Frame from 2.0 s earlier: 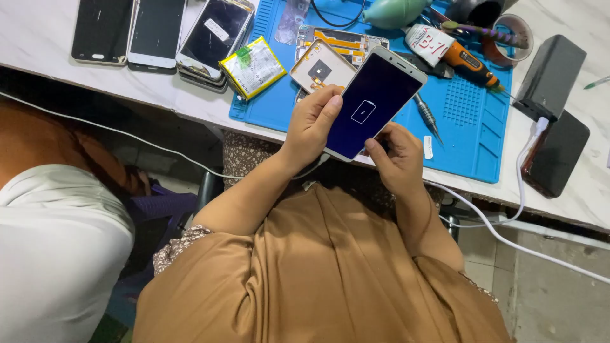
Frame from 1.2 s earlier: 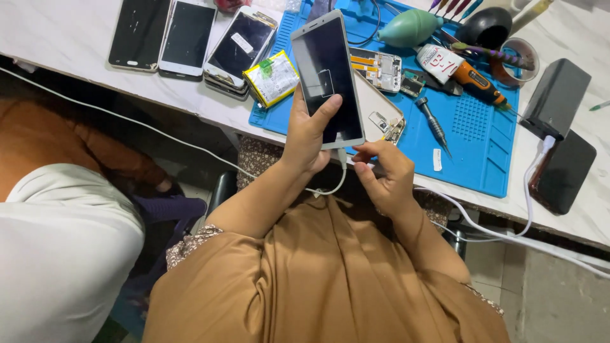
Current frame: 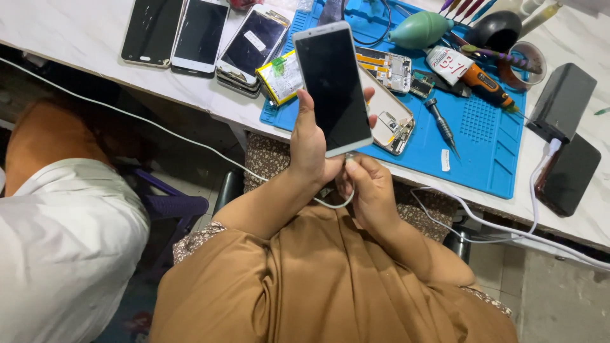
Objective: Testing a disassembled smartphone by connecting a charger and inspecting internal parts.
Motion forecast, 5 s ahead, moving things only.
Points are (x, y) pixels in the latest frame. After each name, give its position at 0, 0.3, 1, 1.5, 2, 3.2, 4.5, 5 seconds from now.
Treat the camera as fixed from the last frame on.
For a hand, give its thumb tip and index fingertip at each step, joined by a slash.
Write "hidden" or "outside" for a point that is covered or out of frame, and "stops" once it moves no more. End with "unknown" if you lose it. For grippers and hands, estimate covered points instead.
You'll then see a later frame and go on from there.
white OPPO smartphone: (333, 90) (299, 75) (321, 93) (327, 97) (343, 90) (346, 83) (303, 58) (321, 73)
white charging cable: (205, 147) (200, 150) (196, 148) (198, 146) (195, 145) (192, 140) (213, 128) (212, 134)
left hand: (295, 91)/(332, 72) (263, 77)/(312, 57) (284, 83)/(329, 70) (291, 86)/(339, 77) (344, 93)/(353, 99) (354, 98)/(351, 98) (318, 76)/(308, 62) (321, 88)/(310, 65)
right hand: (344, 165)/(340, 182) (347, 175)/(342, 192) (348, 174)/(338, 182) (350, 158)/(336, 169) (356, 177)/(344, 179) (357, 164)/(366, 155) (415, 167)/(406, 159) (510, 76)/(503, 64)

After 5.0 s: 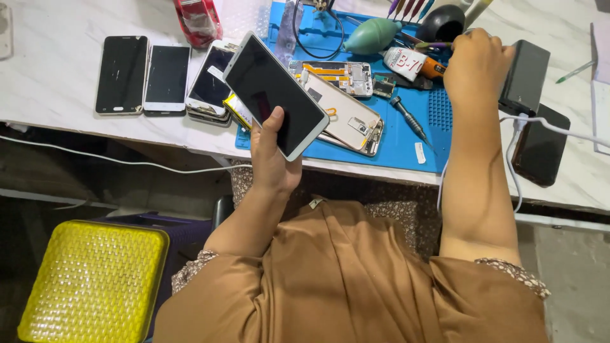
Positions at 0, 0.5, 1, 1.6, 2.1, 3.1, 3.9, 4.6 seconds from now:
white OPPO smartphone: (276, 96) (290, 98) (294, 102) (306, 107) stops
purple toothbrush: (440, 45) (451, 35) (347, 157) (349, 155) (362, 151) (343, 161) (347, 172) (354, 156)
left hand: (277, 111)/(267, 90) (293, 108)/(296, 107) (299, 108)/(296, 113) (312, 112)/(308, 118) (314, 115)/(309, 123) (311, 116)/(309, 121) (311, 117)/(307, 127) (316, 117)/(318, 123)
right hand: (463, 63)/(455, 53) (460, 40)/(466, 43) (350, 159)/(353, 153) (351, 159)/(355, 152) (360, 157)/(366, 150) (342, 163)/(345, 159) (347, 177)/(349, 171) (352, 159)/(355, 153)

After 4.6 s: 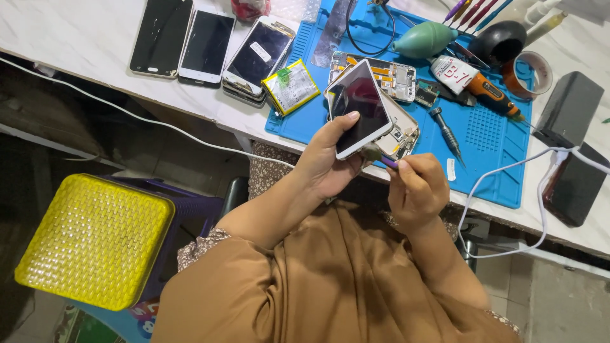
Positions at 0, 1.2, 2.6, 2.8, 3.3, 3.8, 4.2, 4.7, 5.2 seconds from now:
white OPPO smartphone: (358, 108) (331, 91) (347, 113) (350, 113) stops
white charging cable: (208, 144) (205, 146) (190, 147) (192, 147) (197, 146) (196, 149) stops
purple toothbrush: (391, 164) (546, 85) (518, 130) stops
green rubber air blower: (424, 40) (424, 40) (413, 215) (411, 220) (411, 211) (411, 211) (401, 214) (405, 216) (397, 221)
left hand: (363, 117)/(363, 123) (331, 98)/(344, 96) (352, 117)/(345, 131) (355, 118)/(347, 130) (358, 121)/(350, 129) stops
right hand: (391, 167)/(397, 161) (522, 114)/(521, 101) (396, 214)/(468, 228) (403, 230)/(461, 229) (422, 248)/(446, 213) (448, 277)/(435, 212) (415, 268)/(424, 203) (415, 281)/(417, 208) (442, 280)/(404, 207)

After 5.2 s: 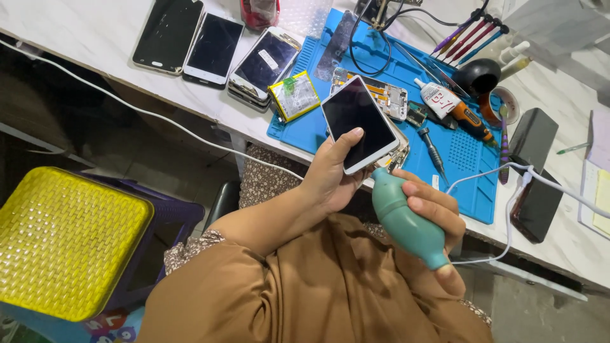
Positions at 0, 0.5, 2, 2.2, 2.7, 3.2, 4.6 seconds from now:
white OPPO smartphone: (358, 124) (363, 125) (361, 124) (358, 119) (357, 119) (352, 116) (354, 108)
green rubber air blower: (408, 218) (413, 221) (408, 219) (395, 216) (486, 124) (401, 66) (428, 67)
left hand: (363, 127)/(359, 131) (369, 128)/(364, 132) (365, 128)/(362, 131) (363, 125)/(357, 128) (355, 125)/(357, 130) (351, 121)/(338, 137) (359, 118)/(354, 115)
right hand: (447, 275)/(410, 208) (438, 276)/(408, 210) (411, 278)/(396, 218) (397, 270)/(387, 212) (447, 135)/(538, 132) (398, 82)/(410, 40) (374, 173)/(361, 195)

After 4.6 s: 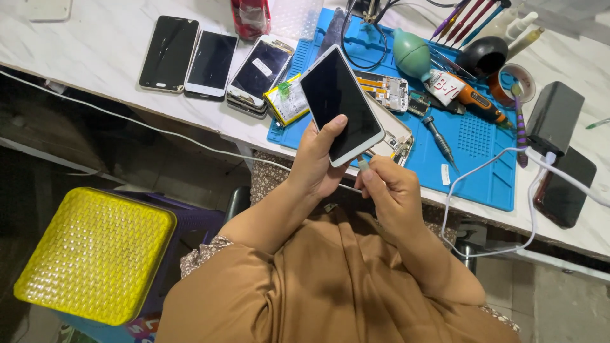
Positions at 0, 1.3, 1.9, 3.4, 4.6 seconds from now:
white OPPO smartphone: (341, 105) (332, 98) (335, 98) (347, 108) (379, 125)
left hand: (347, 115)/(343, 112) (342, 120)/(335, 105) (339, 122)/(331, 104) (348, 139)/(348, 118) (370, 129)/(377, 128)
right hand: (365, 168)/(357, 191) (365, 171)/(370, 201) (366, 171)/(374, 203) (413, 157)/(392, 143) (410, 135)/(413, 136)

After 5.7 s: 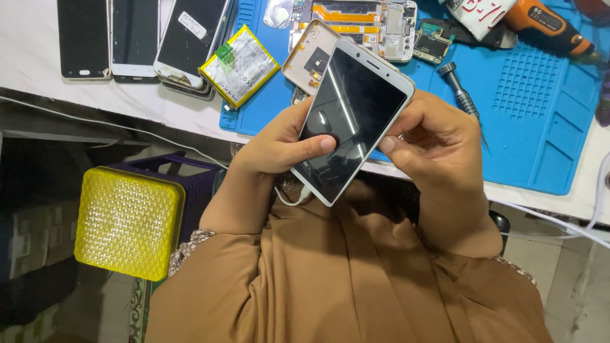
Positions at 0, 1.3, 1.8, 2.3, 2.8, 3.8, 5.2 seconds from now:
white OPPO smartphone: (351, 122) (346, 121) (341, 108) stops
left hand: (330, 141)/(347, 117) (331, 136)/(342, 111) (296, 107)/(338, 92) (306, 116)/(337, 97) (306, 118)/(339, 87) (300, 120)/(339, 85) (297, 121)/(339, 86)
right hand: (381, 139)/(388, 146) (372, 130)/(377, 136) (383, 109)/(372, 116) (379, 107)/(368, 110) (381, 108)/(371, 108) stops

